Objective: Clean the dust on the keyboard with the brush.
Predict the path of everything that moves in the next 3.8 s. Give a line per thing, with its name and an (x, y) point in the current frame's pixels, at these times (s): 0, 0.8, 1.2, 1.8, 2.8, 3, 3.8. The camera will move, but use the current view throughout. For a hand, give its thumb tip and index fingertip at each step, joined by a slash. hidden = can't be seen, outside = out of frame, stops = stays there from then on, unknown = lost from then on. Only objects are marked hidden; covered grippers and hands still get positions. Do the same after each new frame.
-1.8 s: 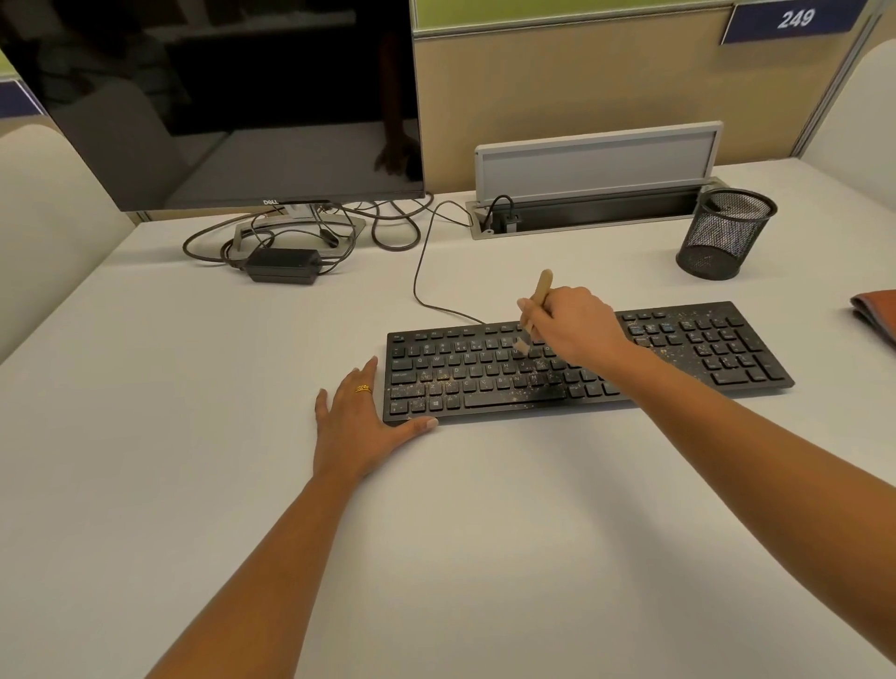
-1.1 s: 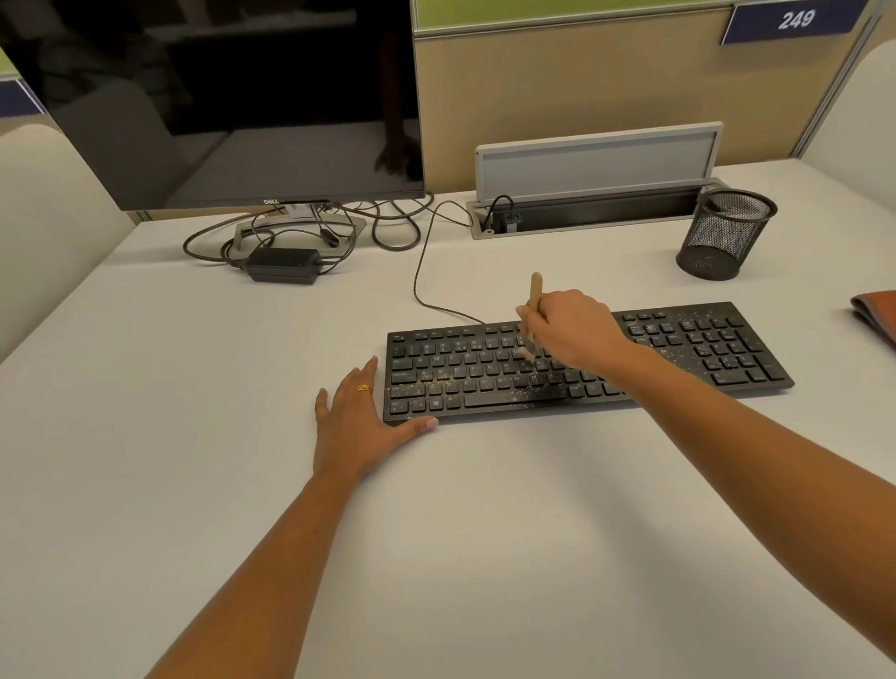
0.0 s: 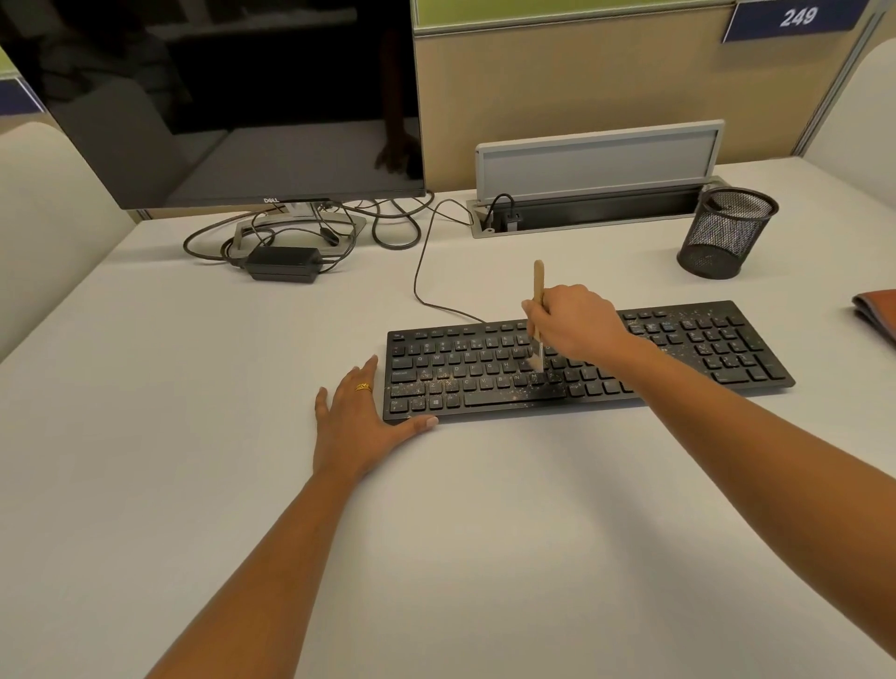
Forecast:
small wooden-handled brush: (538, 315) (551, 304) (552, 314) (535, 311) (547, 319) (552, 302) (568, 311)
right hand: (525, 292)/(534, 323) (540, 282)/(546, 313) (538, 292)/(546, 324) (523, 293)/(532, 328) (534, 299)/(546, 327) (539, 284)/(546, 315) (555, 293)/(565, 323)

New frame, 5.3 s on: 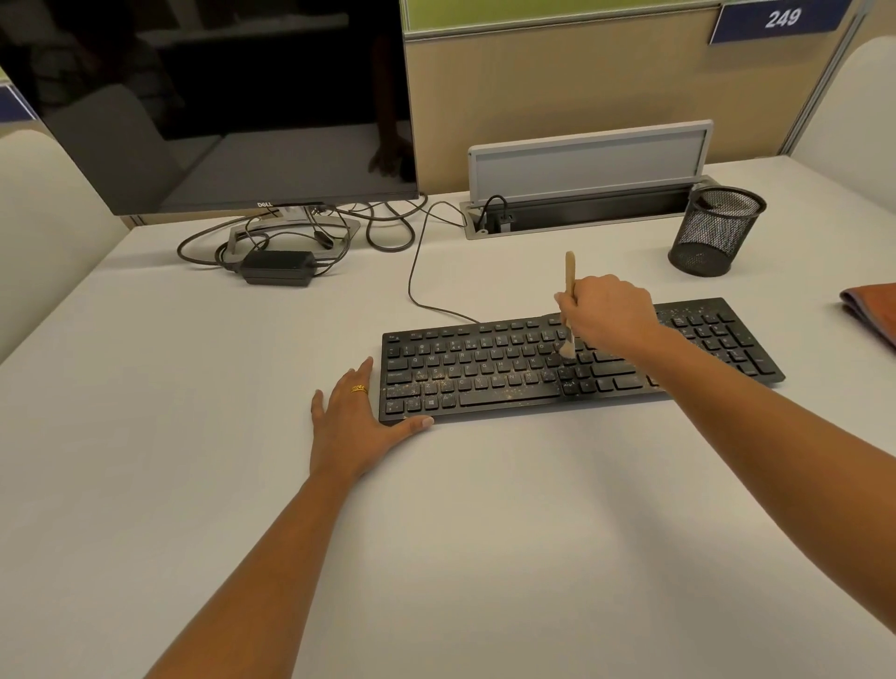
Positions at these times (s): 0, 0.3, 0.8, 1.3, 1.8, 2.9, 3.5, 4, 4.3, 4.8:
small wooden-handled brush: (570, 305) (563, 309) (559, 306) (560, 300) (560, 295) (572, 309) (576, 304) (576, 313) (590, 308) (591, 304)
right hand: (558, 284)/(572, 307) (551, 293)/(563, 318) (546, 288)/(554, 318) (548, 284)/(557, 310) (544, 277)/(537, 298) (558, 281)/(557, 323) (569, 279)/(563, 317) (560, 289)/(560, 329) (577, 281)/(578, 317) (581, 279)/(573, 313)

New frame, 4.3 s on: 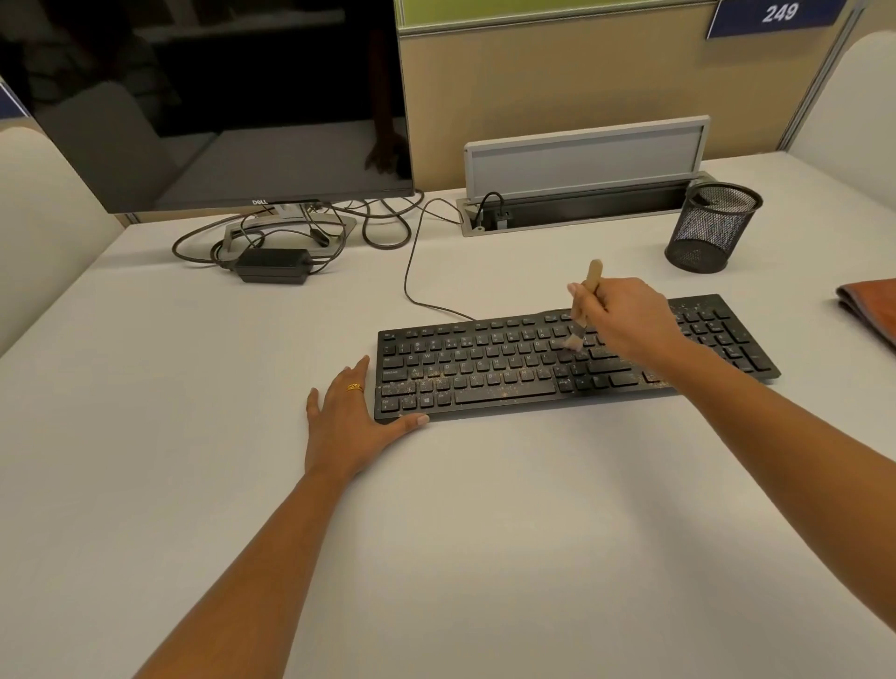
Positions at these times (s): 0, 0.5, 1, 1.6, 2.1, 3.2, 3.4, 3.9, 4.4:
right hand: (572, 278)/(574, 314) (577, 276)/(568, 310) (562, 281)/(559, 319) (562, 290)/(566, 325) (553, 275)/(557, 316) (567, 273)/(566, 310) (561, 273)/(564, 315) (563, 263)/(565, 300) (562, 275)/(571, 311)

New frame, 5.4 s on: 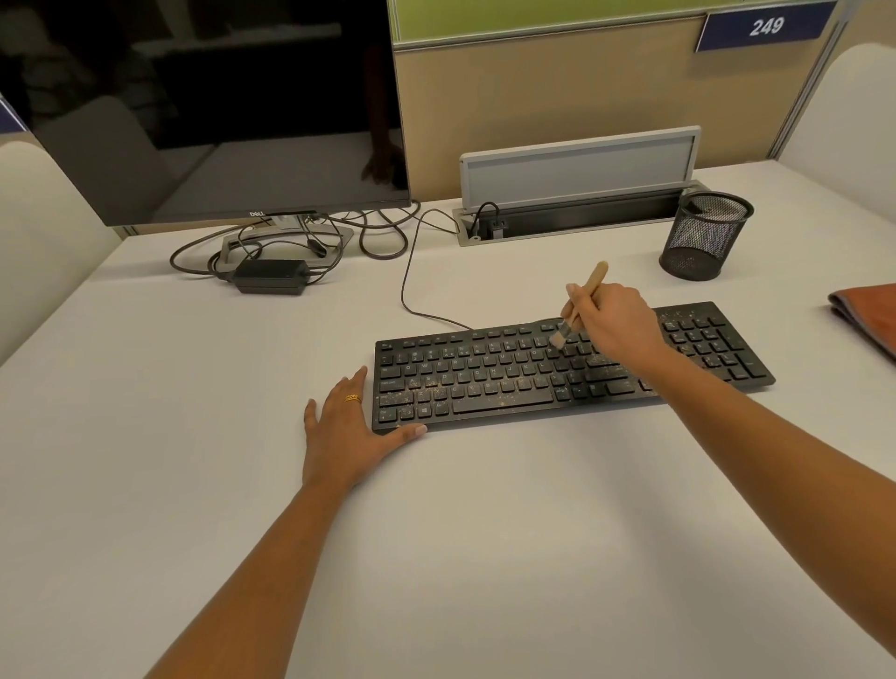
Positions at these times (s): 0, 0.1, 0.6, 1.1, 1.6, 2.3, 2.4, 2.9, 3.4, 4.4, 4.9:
small wooden-handled brush: (580, 305) (582, 310) (581, 302) (587, 308) (600, 312) (594, 305) (591, 305) (599, 301) (600, 310) (620, 315) (617, 310)
right hand: (571, 278)/(564, 316) (569, 287)/(566, 327) (567, 283)/(568, 316) (572, 290)/(576, 322) (588, 286)/(585, 325) (582, 280)/(573, 317) (579, 283)/(568, 316) (591, 276)/(582, 310) (589, 291)/(582, 326) (604, 298)/(600, 334) (603, 291)/(597, 324)

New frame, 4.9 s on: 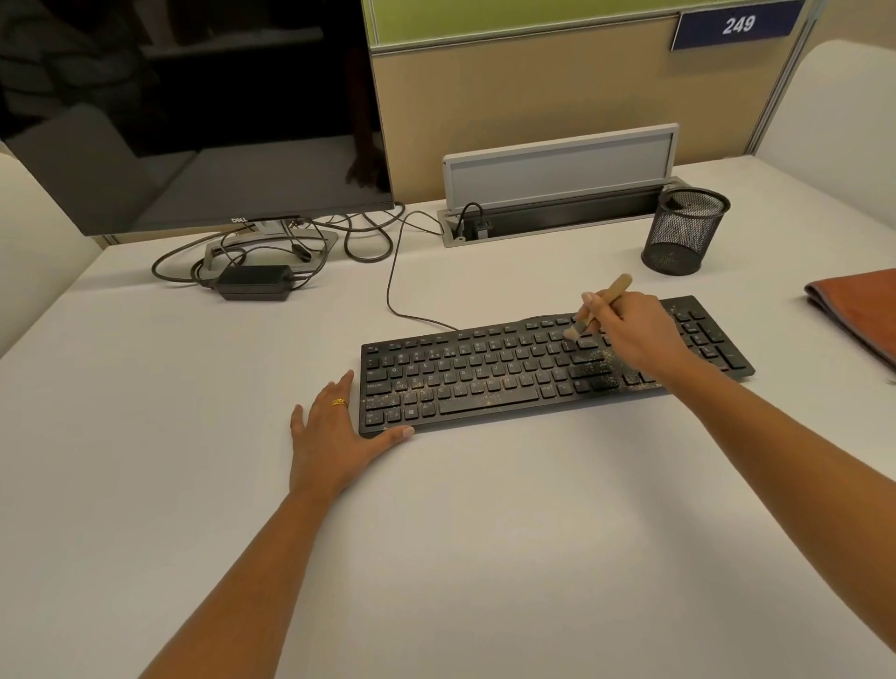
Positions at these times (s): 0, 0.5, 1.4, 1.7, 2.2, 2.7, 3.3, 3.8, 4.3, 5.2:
small wooden-handled brush: (599, 307) (608, 316) (601, 310) (604, 308) (605, 305) (609, 299) (611, 296) (586, 314) (614, 307) (386, 345)
right hand: (585, 288)/(581, 321) (590, 309)/(599, 340) (590, 290)/(584, 324) (593, 289)/(585, 323) (592, 288)/(586, 319) (593, 288)/(590, 318) (599, 278)/(593, 307) (572, 303)/(566, 328) (594, 303)/(595, 313) (376, 326)/(379, 349)

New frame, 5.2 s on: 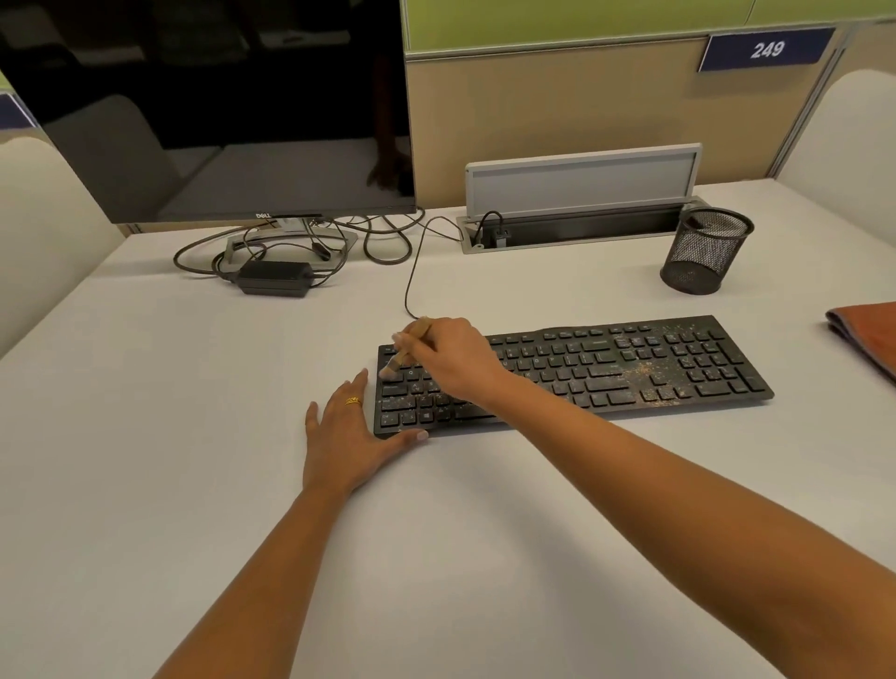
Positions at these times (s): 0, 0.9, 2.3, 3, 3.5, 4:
small wooden-handled brush: (406, 347) (386, 352) (415, 352) (382, 359) (407, 355) (410, 346)
right hand: (397, 328)/(398, 351) (372, 332)/(384, 367) (404, 322)/(415, 352) (367, 338)/(382, 372) (381, 337)/(414, 354) (395, 322)/(413, 347)

